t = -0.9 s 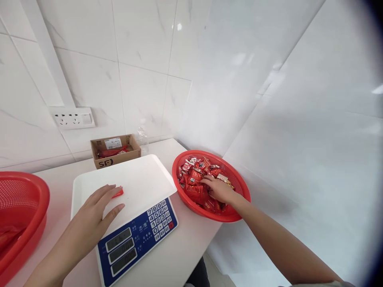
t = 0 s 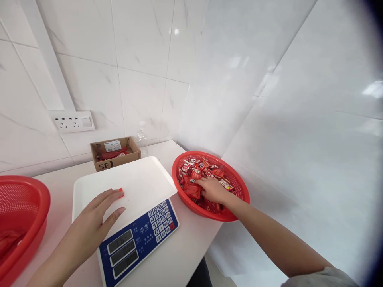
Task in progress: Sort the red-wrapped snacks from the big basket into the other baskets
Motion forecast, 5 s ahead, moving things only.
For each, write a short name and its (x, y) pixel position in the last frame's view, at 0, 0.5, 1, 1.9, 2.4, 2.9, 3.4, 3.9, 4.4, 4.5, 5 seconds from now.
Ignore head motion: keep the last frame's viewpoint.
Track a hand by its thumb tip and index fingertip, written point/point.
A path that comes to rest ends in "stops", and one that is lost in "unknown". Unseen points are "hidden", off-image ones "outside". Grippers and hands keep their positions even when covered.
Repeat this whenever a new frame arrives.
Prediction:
small orange-red candy packet: (120, 191) (121, 192) (110, 197) stops
small dark red snack packet: hidden hidden (177, 184) (136, 191) (118, 189) stops
maroon and cream biscuit packet: hidden hidden (160, 188) (98, 233) (106, 215) (119, 231) (122, 221) (128, 239) (130, 245) (131, 244) (122, 226)
small red and white snack packet: hidden hidden (161, 183) (85, 219) (90, 214) (71, 215) (68, 245) (62, 277) outside outside outside
left hand: (122, 208)/(124, 194) (124, 208)/(125, 194) (131, 220)/(127, 185) (65, 212)/(97, 192) (82, 211)/(101, 194) (84, 211)/(88, 212) (98, 227)/(86, 215) (102, 257)/(83, 262) (103, 268)/(82, 275) (103, 271)/(83, 275) (89, 258)/(69, 258)
right hand: (204, 191)/(193, 184) (216, 165)/(211, 167) (181, 167)/(175, 168) (138, 176)/(140, 178) (126, 202)/(121, 214) (136, 212)/(145, 225) (132, 223)/(120, 217) (139, 225)/(141, 239) (139, 229)/(154, 243) (139, 225)/(153, 242) (120, 253)/(100, 235)

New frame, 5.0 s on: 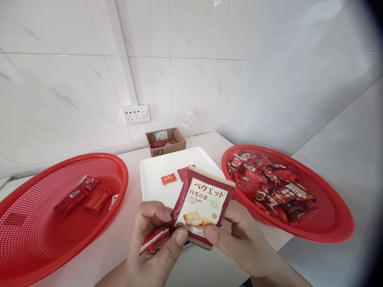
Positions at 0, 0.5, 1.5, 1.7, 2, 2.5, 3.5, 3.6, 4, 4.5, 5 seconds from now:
maroon and cream biscuit packet: (202, 207) (200, 208) (199, 210) (199, 207) (198, 206) (196, 211) (194, 213) (194, 215) (195, 214) (196, 215) (195, 218)
small red and white snack packet: (155, 240) (154, 217) (160, 221) (161, 223) (162, 219) (159, 214) (160, 215) (159, 215) (159, 222) (159, 223) (158, 226)
left hand: (180, 226)/(164, 221) (166, 217)/(169, 220) (174, 223)/(173, 231) (179, 225)/(178, 233) (181, 222)/(181, 228) (172, 214)/(179, 221) (173, 217)/(190, 214) (165, 220)/(181, 225) (181, 233)/(190, 225) (183, 234)/(192, 226) (183, 239)/(193, 225)
right hand: (206, 232)/(183, 210) (207, 226)/(184, 209) (218, 224)/(186, 204) (214, 218)/(189, 202) (209, 218)/(187, 203) (209, 223)/(182, 211) (208, 225)/(179, 216) (211, 225)/(181, 215) (211, 225)/(183, 212) (213, 225)/(185, 211) (213, 231)/(184, 219)

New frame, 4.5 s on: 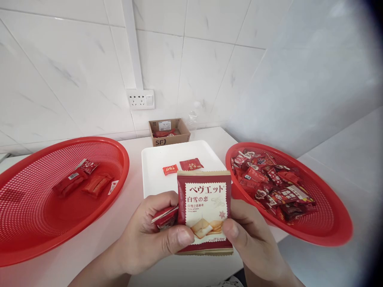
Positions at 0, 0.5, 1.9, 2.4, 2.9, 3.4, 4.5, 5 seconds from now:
maroon and cream biscuit packet: (205, 212) (205, 216) (215, 225) (206, 206) (207, 219) (211, 223) stops
small red and white snack packet: (165, 217) (164, 221) (175, 211) (179, 204) (169, 223) (170, 228) (169, 232) (168, 237)
left hand: (193, 233)/(200, 223) (194, 238)/(203, 223) (195, 217)/(202, 228) (197, 207)/(199, 210) (200, 230)/(203, 227) (200, 234)/(205, 231) (201, 242)/(211, 232) (204, 251)/(218, 232)
right hand: (223, 224)/(191, 206) (225, 232)/(190, 214) (215, 215)/(184, 206) (219, 217)/(211, 189) (224, 225)/(208, 207) (221, 249)/(191, 225) (218, 253)/(199, 242) (220, 257)/(194, 234)

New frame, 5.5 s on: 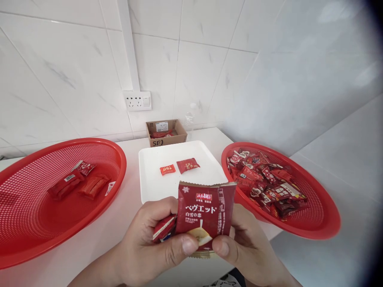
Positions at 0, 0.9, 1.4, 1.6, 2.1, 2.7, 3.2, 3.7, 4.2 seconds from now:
maroon and cream biscuit packet: (205, 216) (205, 217) (206, 215) (207, 214) (205, 204) (207, 217) (205, 227) (202, 226) (197, 223)
small red and white snack packet: (165, 228) (166, 227) (167, 232) (169, 233) (167, 216) (163, 206) (160, 213) (162, 212) (157, 211)
left hand: (197, 243)/(207, 228) (194, 233)/(210, 226) (198, 251)/(218, 229) (201, 258)/(219, 233) (192, 221)/(199, 228) (181, 208)/(181, 229) (176, 199)/(180, 222) (179, 195)/(192, 209) (176, 191)/(189, 210)
right hand: (218, 248)/(190, 229) (224, 244)/(189, 221) (228, 241)/(191, 221) (229, 238)/(193, 219) (230, 231)/(191, 215) (230, 246)/(190, 228) (214, 271)/outside (206, 265)/outside (200, 257)/outside

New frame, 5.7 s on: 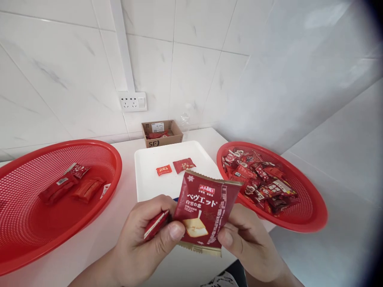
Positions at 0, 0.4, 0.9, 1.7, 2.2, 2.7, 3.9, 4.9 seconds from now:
maroon and cream biscuit packet: (206, 210) (202, 220) (218, 226) (210, 232) (211, 233) (212, 234) (288, 136) (259, 166)
small red and white snack packet: (157, 225) (160, 227) (192, 223) (165, 271) (165, 273) (165, 274) (296, 113) (240, 154)
left hand: (181, 223)/(183, 231) (189, 231)/(200, 227) (213, 233)/(206, 236) (163, 266)/(167, 266) unknown
right hand: (219, 236)/(192, 215) (217, 244)/(187, 230) (224, 247)/(205, 232) (214, 245)/(208, 243) unknown

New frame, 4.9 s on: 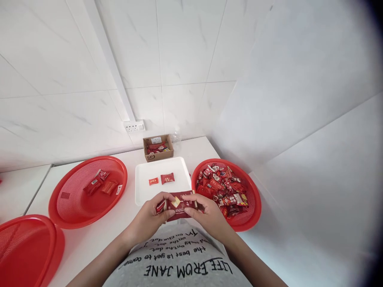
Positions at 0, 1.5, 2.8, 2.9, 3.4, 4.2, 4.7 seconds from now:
small dark red snack packet: (168, 179) (168, 179) (168, 179) (168, 179) (168, 179) (175, 174) (174, 180)
maroon and cream biscuit packet: (181, 204) (170, 188) (170, 188) (170, 188) (167, 187) (168, 189) (165, 189)
small red and white snack packet: (161, 206) hidden hidden (156, 173) (157, 171) (157, 172) (162, 168)
left hand: (174, 209)/(174, 203) (162, 215)/(157, 223) (172, 185)/(171, 170) (173, 189)/(173, 174) (166, 190)/(171, 176) (177, 176)/(170, 166) (173, 181)/(169, 168)
right hand: (186, 209)/(181, 196) (162, 212)/(167, 221) (173, 219)/(173, 224) (173, 219)/(173, 224) (179, 222)/(178, 226) (191, 220)/(189, 222) (190, 217)/(188, 218)

